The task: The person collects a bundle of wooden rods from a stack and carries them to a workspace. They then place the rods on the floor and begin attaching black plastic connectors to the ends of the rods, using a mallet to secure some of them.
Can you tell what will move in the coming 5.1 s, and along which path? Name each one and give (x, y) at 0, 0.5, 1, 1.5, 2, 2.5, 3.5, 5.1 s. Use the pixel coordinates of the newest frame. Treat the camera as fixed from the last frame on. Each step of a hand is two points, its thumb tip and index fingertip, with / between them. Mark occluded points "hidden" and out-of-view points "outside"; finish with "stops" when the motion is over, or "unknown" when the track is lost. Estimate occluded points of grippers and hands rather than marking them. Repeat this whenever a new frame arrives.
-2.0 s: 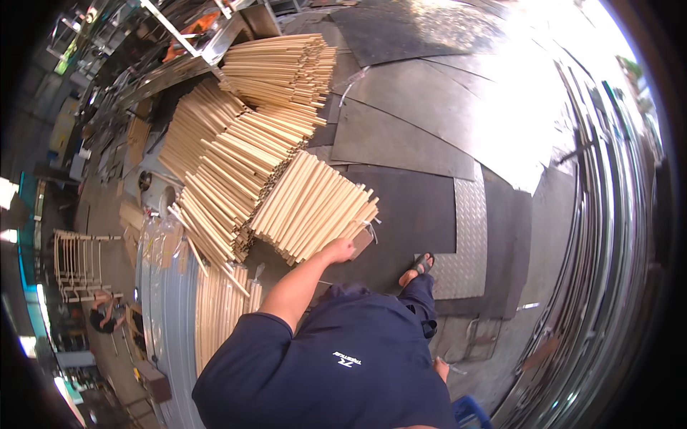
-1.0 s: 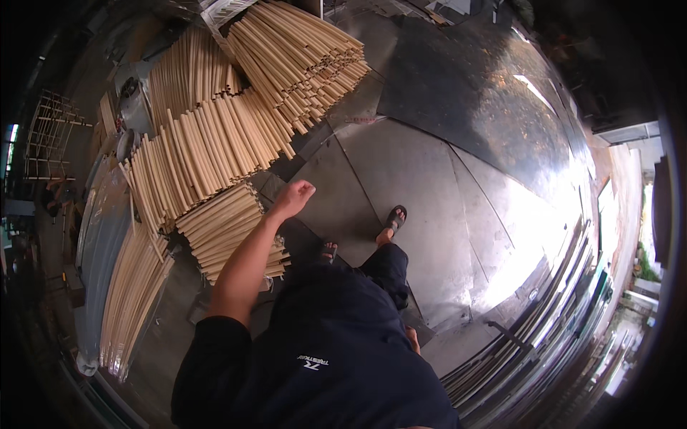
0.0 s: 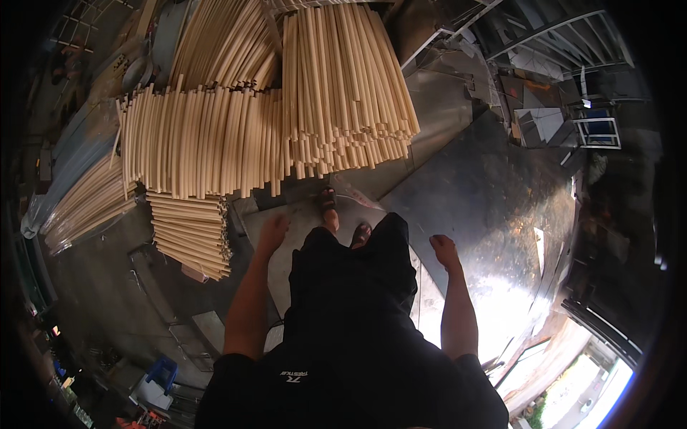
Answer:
bundle of beige rods: hidden hidden hidden hidden (350, 94) (353, 99) (353, 108) (337, 158)
left hand: (288, 221)/(288, 222) (291, 254)/(290, 254) (296, 248)/(296, 247) (328, 141)/(325, 142) (348, 110)/(333, 116) (352, 104)/(339, 107) (348, 106)/(342, 115) (328, 219)/(314, 214)
right hand: (431, 239)/(435, 236) (362, 111)/(367, 113) (346, 85)/(354, 81) (359, 114)/(380, 106) (353, 111)/(372, 111) (357, 105)/(365, 115) (371, 99)/(364, 112) (335, 236)/(330, 239)

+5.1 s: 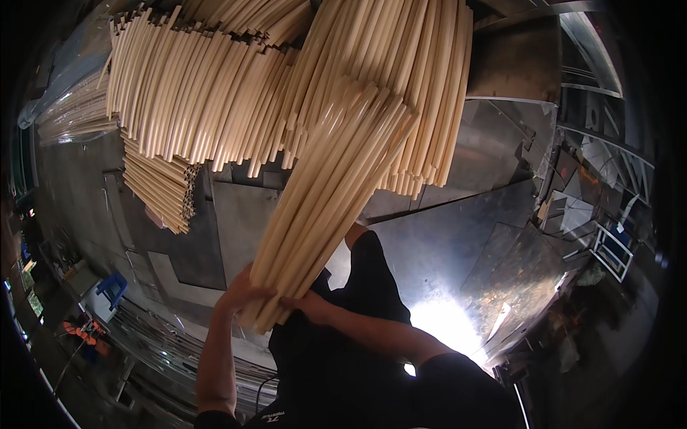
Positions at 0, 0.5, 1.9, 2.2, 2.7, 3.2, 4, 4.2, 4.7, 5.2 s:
bundle of beige rods: (325, 198) (332, 200) (150, 411) (109, 410) (60, 368) (42, 325) (19, 270) (17, 261) (12, 239) hidden
left hand: (275, 291)/(268, 264) (293, 297)/(282, 270) (169, 399)/(154, 402) (113, 394)/(105, 404) (60, 353)/(59, 364) (48, 317)/(46, 322) (21, 265)/(19, 269) (19, 257)/(17, 261) unknown
right hand: (282, 297)/(279, 288) (375, 221)/(340, 213) outside unknown

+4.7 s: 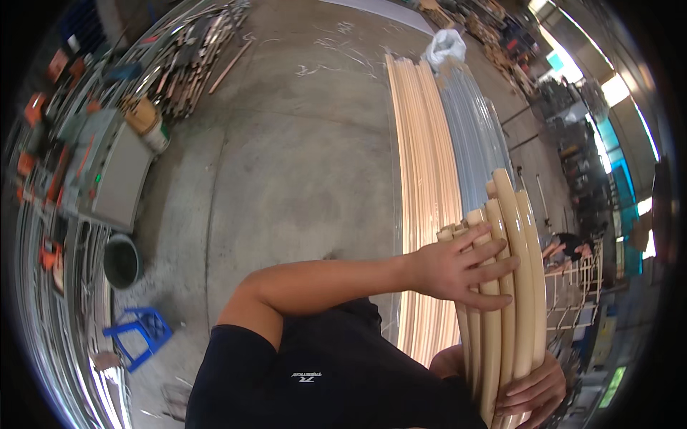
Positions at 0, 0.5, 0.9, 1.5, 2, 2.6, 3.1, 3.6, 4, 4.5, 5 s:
bundle of beige rods: (502, 316) (477, 57) (441, 5) outside outside outside outside (482, 14) (502, 27) (522, 46) (540, 68)
left hand: (482, 282)/(506, 297) (461, 55)/(472, 48) (434, 9)/(438, 4) outside outside outside (459, 4)/(461, 3) (481, 20)/(482, 19) (499, 31)/(500, 30) (519, 51)/(521, 50) (535, 71)/(537, 71)
right hand: (529, 423)/(508, 417) (535, 83)/(519, 76) (462, 3)/(452, 2) outside outside outside outside (482, 7)/(481, 7) (503, 21)/(501, 21) (522, 39)/(521, 40) (542, 63)/(541, 63)

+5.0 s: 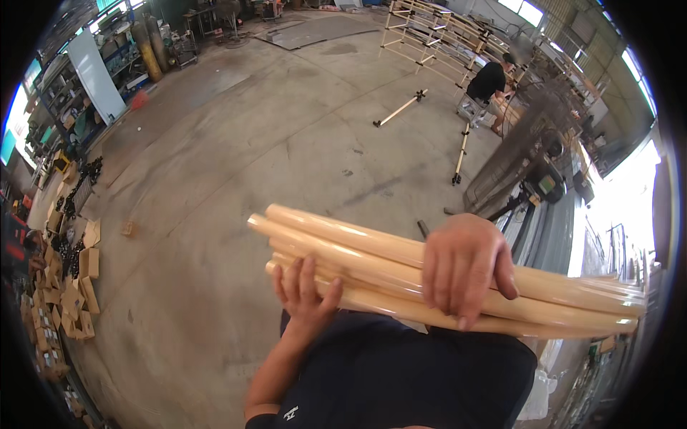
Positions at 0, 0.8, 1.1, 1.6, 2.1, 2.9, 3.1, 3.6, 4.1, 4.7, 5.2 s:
bundle of beige rods: (429, 281) (379, 50) (403, 47) (424, 49) (448, 67) (466, 84) (464, 90) (482, 105) (511, 121) (537, 138) (522, 169)
left hand: (338, 283)/(340, 274) (319, 100)/(301, 86) (354, 80)/(341, 66) (387, 68)/(380, 56) (420, 81)/(414, 73) (438, 85)/(433, 79) (434, 85)/(430, 80) (448, 90)/(446, 88) (483, 105)/(482, 104) (529, 136)/(525, 131) (525, 169)/(518, 168)
right hand: (523, 296)/(465, 323) (357, 35)/(335, 42) (381, 34)/(368, 37) (407, 47)/(396, 44) (435, 68)/(427, 66) (449, 86)/(444, 82) (448, 90)/(443, 87) (465, 105)/(460, 101) (498, 124)/(493, 120) (537, 148)/(533, 147) (521, 186)/(517, 184)

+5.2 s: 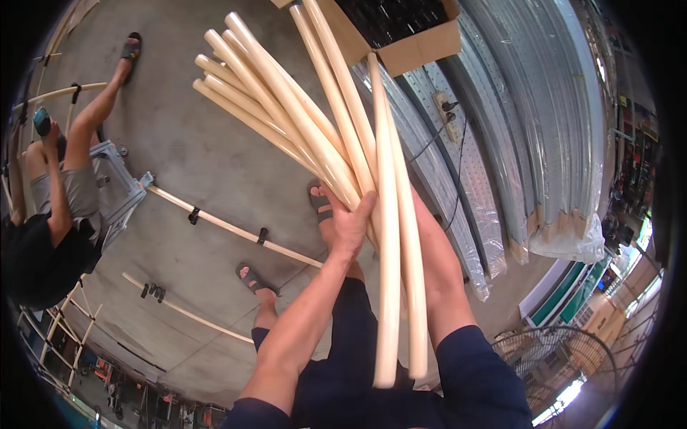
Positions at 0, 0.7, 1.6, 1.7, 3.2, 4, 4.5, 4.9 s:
bundle of beige rods: (349, 166) (359, 150) (345, 134) (342, 135) (340, 168) stops
left hand: (374, 192)/(335, 171) (380, 200)/(350, 177) (367, 188)/(343, 178) (366, 188)/(343, 179) (282, 398)/(271, 388) (239, 419)/(234, 410) unknown
right hand: (386, 138)/(368, 143) (385, 169)/(375, 174) (351, 154)/(367, 140) (350, 155)/(366, 142) (312, 365)/(307, 348) (304, 384)/(305, 372) (283, 401)/(284, 393) (336, 392)/(339, 385)

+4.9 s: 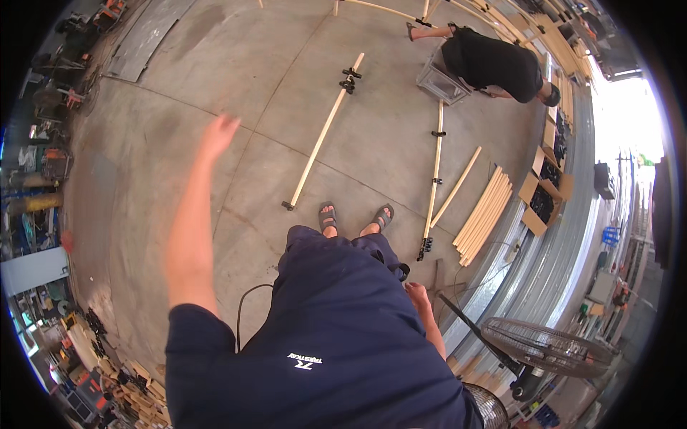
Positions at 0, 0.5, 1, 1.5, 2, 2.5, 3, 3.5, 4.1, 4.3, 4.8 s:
beige rod with spaced black connectors: (436, 177) (436, 177) (436, 177) (436, 177) (436, 177) (436, 180) (429, 187) (419, 214) (418, 218) (415, 220) (408, 231)
beige rod with clustered black connectors: (323, 134) (323, 134) (323, 134) (323, 134) (323, 134) (323, 134) (329, 115) (316, 115) (324, 117) (320, 117) (309, 126)
left hand: (237, 121)/(227, 117) (253, 258)/(251, 261) (270, 217)/(269, 216) (300, 232)/(294, 240) (315, 211)/(308, 217) (308, 152)/(302, 148) (309, 152)/(306, 148) (292, 162)/(289, 156) (305, 143)/(300, 142) (302, 146)/(297, 145) (291, 164)/(289, 160)
right hand: (406, 284)/(404, 284) (431, 233)/(432, 234) (397, 243)/(398, 243) (397, 263)/(401, 267) (414, 245)/(413, 253) (430, 199)/(437, 197) (422, 203)/(426, 203) (406, 229)/(412, 230) (408, 234)/(411, 238) (401, 238)/(404, 241) (390, 252)/(392, 255)

